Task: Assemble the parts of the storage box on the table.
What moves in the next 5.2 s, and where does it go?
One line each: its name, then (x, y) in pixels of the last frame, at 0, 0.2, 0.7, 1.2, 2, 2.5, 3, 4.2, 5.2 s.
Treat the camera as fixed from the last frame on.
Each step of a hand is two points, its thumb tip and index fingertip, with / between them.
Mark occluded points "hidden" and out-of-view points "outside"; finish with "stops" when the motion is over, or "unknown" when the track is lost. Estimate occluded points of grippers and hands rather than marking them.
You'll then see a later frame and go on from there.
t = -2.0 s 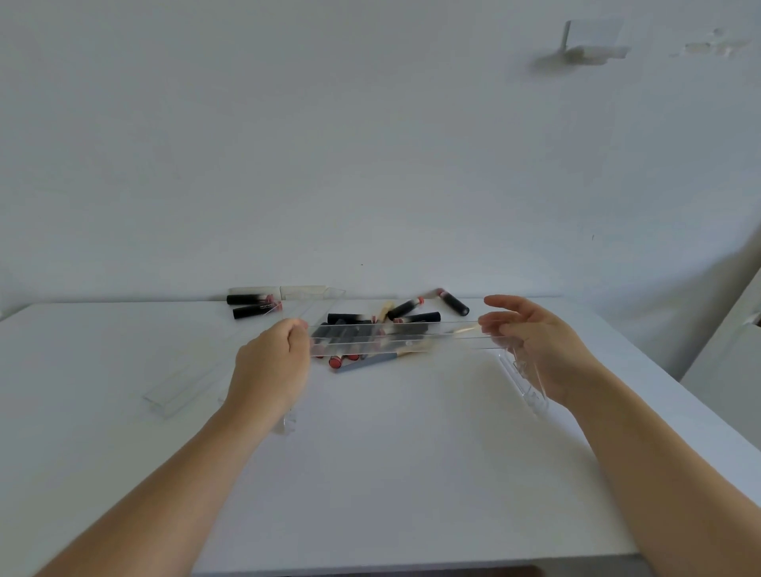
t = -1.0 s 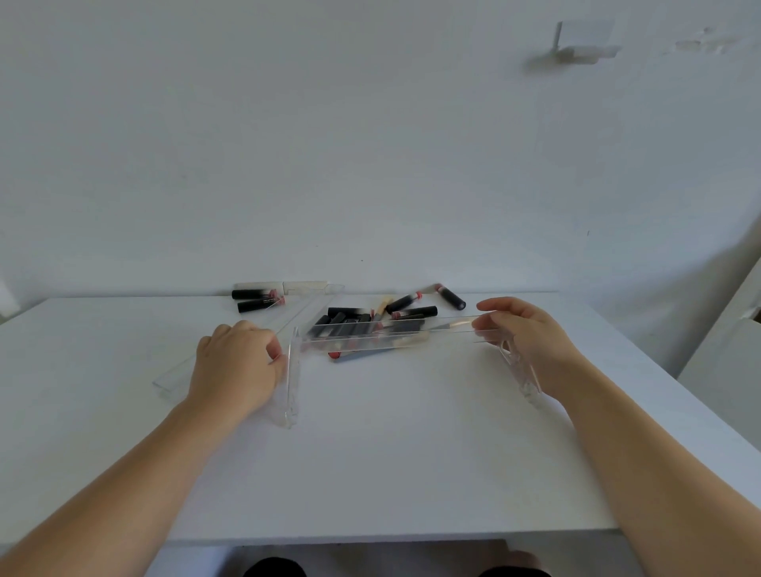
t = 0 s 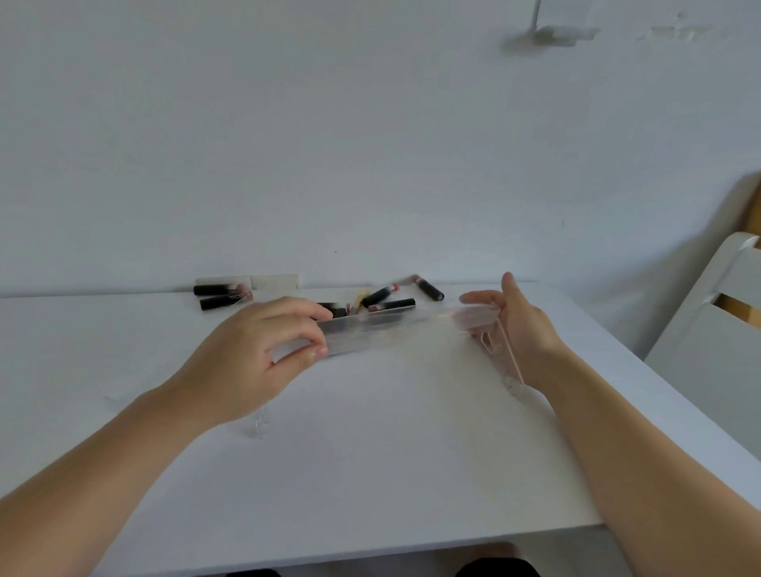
clear acrylic shelf: (378, 334) (384, 331) (385, 335) (381, 345) (366, 354) (376, 354) (378, 357) stops
left hand: (321, 346)/(322, 353) (331, 356)/(328, 362) (331, 361)/(332, 369) (335, 359)/(325, 372) (318, 348)/(325, 345) (270, 338)/(271, 307) (278, 347)/(279, 327) (284, 338)/(279, 332) (227, 339)/(199, 339)
right hand: (504, 274)/(460, 301) (507, 275)/(461, 304) (508, 271)/(462, 303) (488, 280)/(456, 305) (486, 338)/(477, 292) (486, 330)/(476, 294) (482, 326)/(473, 294) (468, 330)/(462, 305) (489, 309)/(470, 305)

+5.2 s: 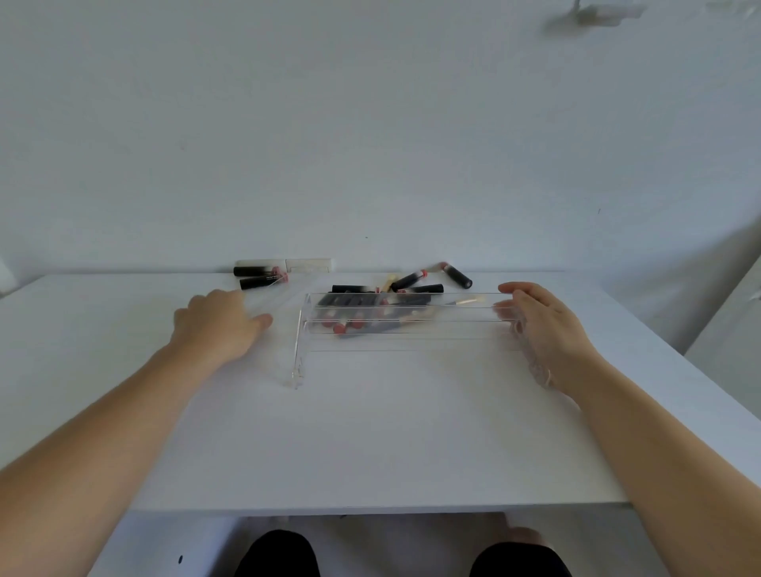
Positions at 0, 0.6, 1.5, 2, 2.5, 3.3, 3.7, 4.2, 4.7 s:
clear acrylic storage rack: (416, 328) (412, 331) (411, 333) (410, 335) (412, 336) (408, 337) (408, 338) stops
clear acrylic shelf: (232, 316) (342, 274) (408, 354) (408, 363) (409, 365) (408, 368) stops
left hand: (264, 316)/(239, 315) (314, 301)/(320, 274) (398, 376)/(411, 342) (397, 366)/(417, 365) (399, 360)/(414, 371) (399, 362)/(411, 374) (399, 366)/(407, 379) (334, 350)/(318, 281) (324, 358)/(308, 287)
right hand: (518, 294)/(499, 290) (538, 271)/(494, 287) (518, 284)/(492, 291) (504, 291)/(491, 291) (508, 290)/(491, 289) (507, 289)/(490, 289) (505, 293)/(490, 290) (498, 297)/(489, 287) (480, 357)/(503, 279)

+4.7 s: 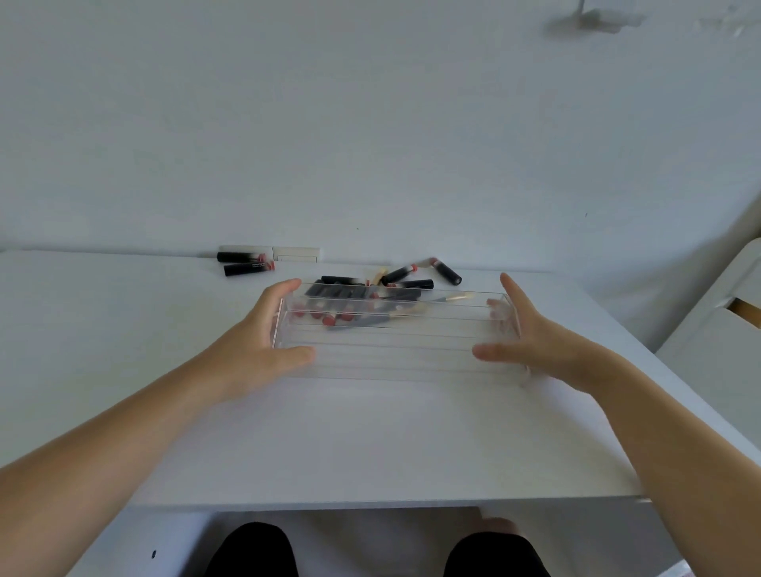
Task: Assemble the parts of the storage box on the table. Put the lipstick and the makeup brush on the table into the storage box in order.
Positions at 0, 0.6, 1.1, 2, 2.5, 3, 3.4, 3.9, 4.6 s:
black and pink lipstick: (240, 257) (240, 257) (240, 257) (240, 257) (254, 268) (290, 273) (306, 257) (314, 260) hidden
black and pink lipstick: (247, 269) (247, 269) (247, 269) (247, 269) (261, 269) (294, 274) (310, 258) (318, 261) hidden
black and pink lipstick: (445, 271) (445, 271) (445, 271) (445, 271) (445, 271) (420, 282) stops
left hand: (313, 349)/(299, 276) (315, 348)/(301, 276) (291, 329)/(300, 287) (257, 255)/(248, 236) (276, 269)/(264, 267) (304, 269)/(297, 274) (318, 254)/(315, 260) (328, 257)/(326, 265) (333, 284)/(320, 281)
right hand: (471, 354)/(495, 277) (475, 356)/(497, 287) (485, 343)/(481, 316) (443, 275)/(449, 248) (410, 283)/(406, 256) (392, 279)/(393, 271) (398, 284)/(404, 277) stops

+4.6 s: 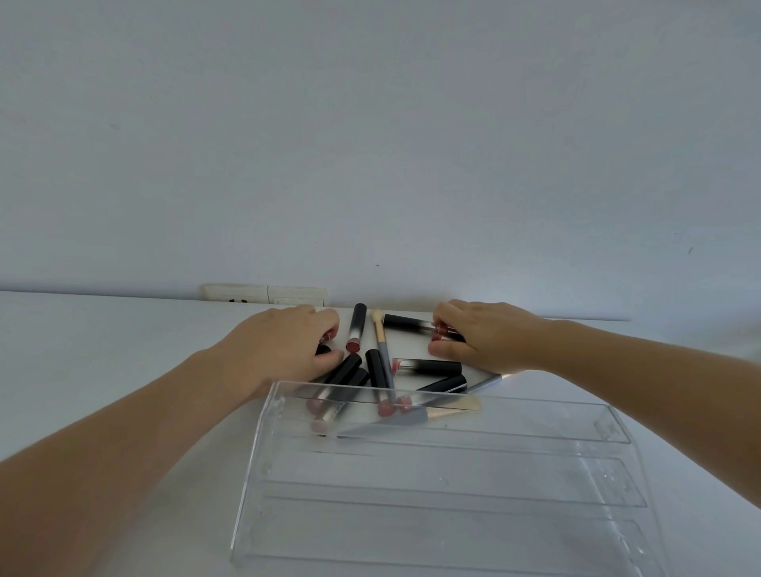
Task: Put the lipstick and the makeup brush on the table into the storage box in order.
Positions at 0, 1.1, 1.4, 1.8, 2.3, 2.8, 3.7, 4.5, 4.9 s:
black and pink lipstick: hidden (341, 296) (346, 329) (352, 373) (360, 429) (340, 425) stops
black and pink lipstick: hidden (344, 303) (352, 331) (363, 369) (377, 416) (357, 410) (359, 400) stops
black and pink lipstick: (452, 333) (500, 330) (493, 386) (498, 416) (526, 425) (542, 429) (572, 436) stops
black and pink lipstick: hidden hidden (485, 397) (484, 408) (483, 422) (495, 426) stops
black and pink lipstick: (319, 351) hidden hidden hidden (396, 437) (389, 434) stops
black and pink lipstick: (411, 325) (411, 325) (411, 325) (411, 325) (411, 325) (411, 325) (433, 346) (465, 317) (585, 418)
black and pink lipstick: (427, 366) (427, 366) (427, 366) (427, 366) (427, 366) (427, 366) (427, 350) (453, 321) (523, 382)
black and pink lipstick: (356, 327) (356, 327) (356, 327) (356, 327) (356, 327) (356, 327) (356, 327) (332, 287) (382, 377)
black and pink lipstick: (334, 382) (334, 382) hidden hidden hidden hidden (317, 344) (325, 284) (357, 372)
left hand: (345, 344)/(328, 337) (384, 305)/(381, 288) (425, 410)/(415, 392) (430, 413)/(444, 378) (390, 446)/(418, 385) (382, 450)/(402, 379) (320, 346)/(304, 352) (337, 292)/(317, 301) (370, 407)/(355, 389)
right hand: (431, 346)/(443, 332) (471, 344)/(469, 336) (456, 402)/(464, 386) (459, 419)/(459, 404) (506, 416)/(467, 394) (500, 385)/(482, 373) (419, 367)/(427, 345) (445, 332)/(461, 333) (520, 407)/(501, 387)

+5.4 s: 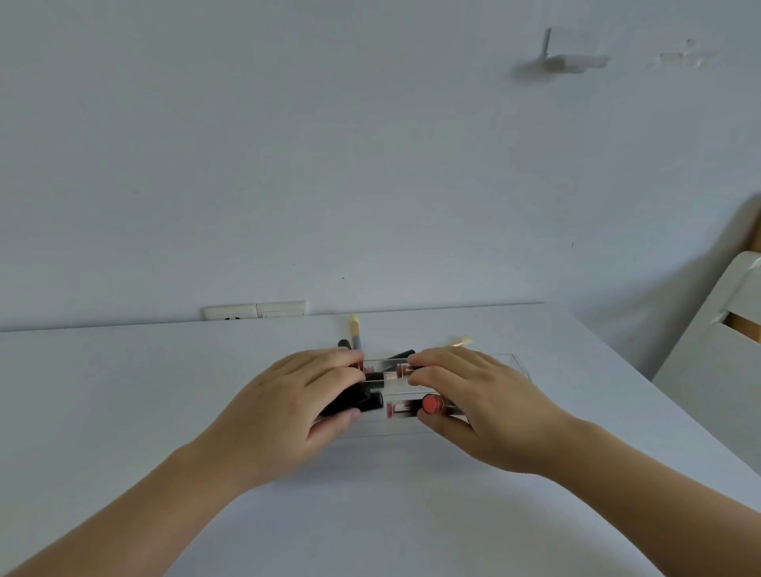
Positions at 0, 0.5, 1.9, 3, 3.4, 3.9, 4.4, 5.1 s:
black and pink lipstick: (442, 406) (481, 400) stops
black and pink lipstick: hidden hidden hidden (354, 339) (355, 341) (347, 347) (316, 324) (359, 420)
black and pink lipstick: hidden hidden hidden (352, 328) (352, 332) (344, 335) (309, 316) (353, 395)
black and pink lipstick: (392, 360) (392, 360) (397, 349) (416, 339) (406, 333) (398, 338) (400, 307) (441, 421)
gray-handled makeup brush: (356, 334) (356, 334) (349, 362) (371, 326) (370, 335) (358, 341) (325, 313) (380, 379)
gray-handled makeup brush: hidden hidden hidden (392, 348) (386, 343) (370, 348) (340, 314) (401, 380)
slim gray makeup brush: (452, 346) hidden hidden (458, 363) (468, 356) (468, 353) (456, 368) (435, 395)
left hand: (352, 409)/(356, 384) (359, 407)/(366, 366) (352, 345)/(336, 353) (376, 350)/(353, 342) (369, 347)/(351, 344) (327, 349)/(325, 344) (306, 332)/(306, 332) (346, 427)/(353, 398)
right hand: (423, 404)/(415, 381) (413, 363)/(408, 341) (401, 359)/(405, 354) (429, 350)/(445, 348) (431, 352)/(438, 343) (437, 339)/(441, 340) (418, 315)/(421, 319) (450, 405)/(467, 404)

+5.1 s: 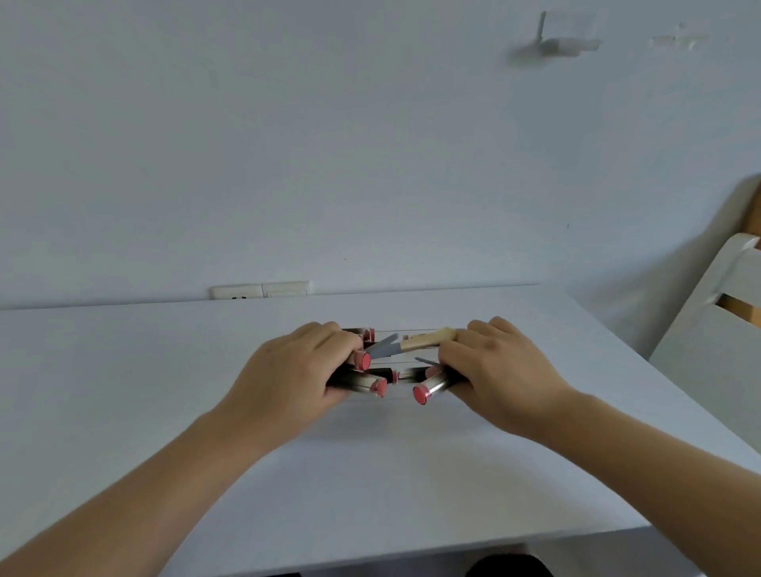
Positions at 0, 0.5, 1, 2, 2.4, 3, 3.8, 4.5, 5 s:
black and pink lipstick: (322, 338) (322, 338) (322, 338) (322, 338) (322, 338) (322, 338) (322, 338) (321, 312) (302, 318)
black and pink lipstick: (354, 334) (354, 334) (354, 334) (354, 334) (354, 334) (354, 334) (354, 334) (343, 327) (339, 315)
black and pink lipstick: (359, 382) (372, 428) (363, 431) (376, 418) (371, 416) (394, 391) (385, 403) stops
black and pink lipstick: (353, 359) (365, 403) (360, 407) (371, 400) (375, 401) (366, 399) (355, 396) stops
black and pink lipstick: (436, 384) (439, 393) (444, 382) (453, 398) stops
gray-handled makeup brush: (378, 345) (390, 385) hidden hidden hidden hidden (345, 417) stops
gray-handled makeup brush: (398, 346) (403, 371) (396, 403) (398, 409) stops
slim gray makeup brush: (430, 362) hidden hidden hidden hidden hidden (483, 397) stops
left hand: (347, 390)/(353, 361) (349, 400)/(355, 391) (351, 395)/(355, 395) (366, 400)/(374, 356) (386, 411)/(363, 332) (419, 401)/(375, 320) (348, 328)/(347, 300) (318, 314)/(323, 316) (303, 317)/(308, 314)
right hand: (445, 371)/(461, 369) (423, 392)/(455, 372) (432, 387)/(474, 369) (435, 398)/(458, 381) (443, 396)/(468, 377) (443, 409)/(455, 380) (456, 339)/(455, 316) (364, 326)/(356, 324) (358, 314)/(353, 298)

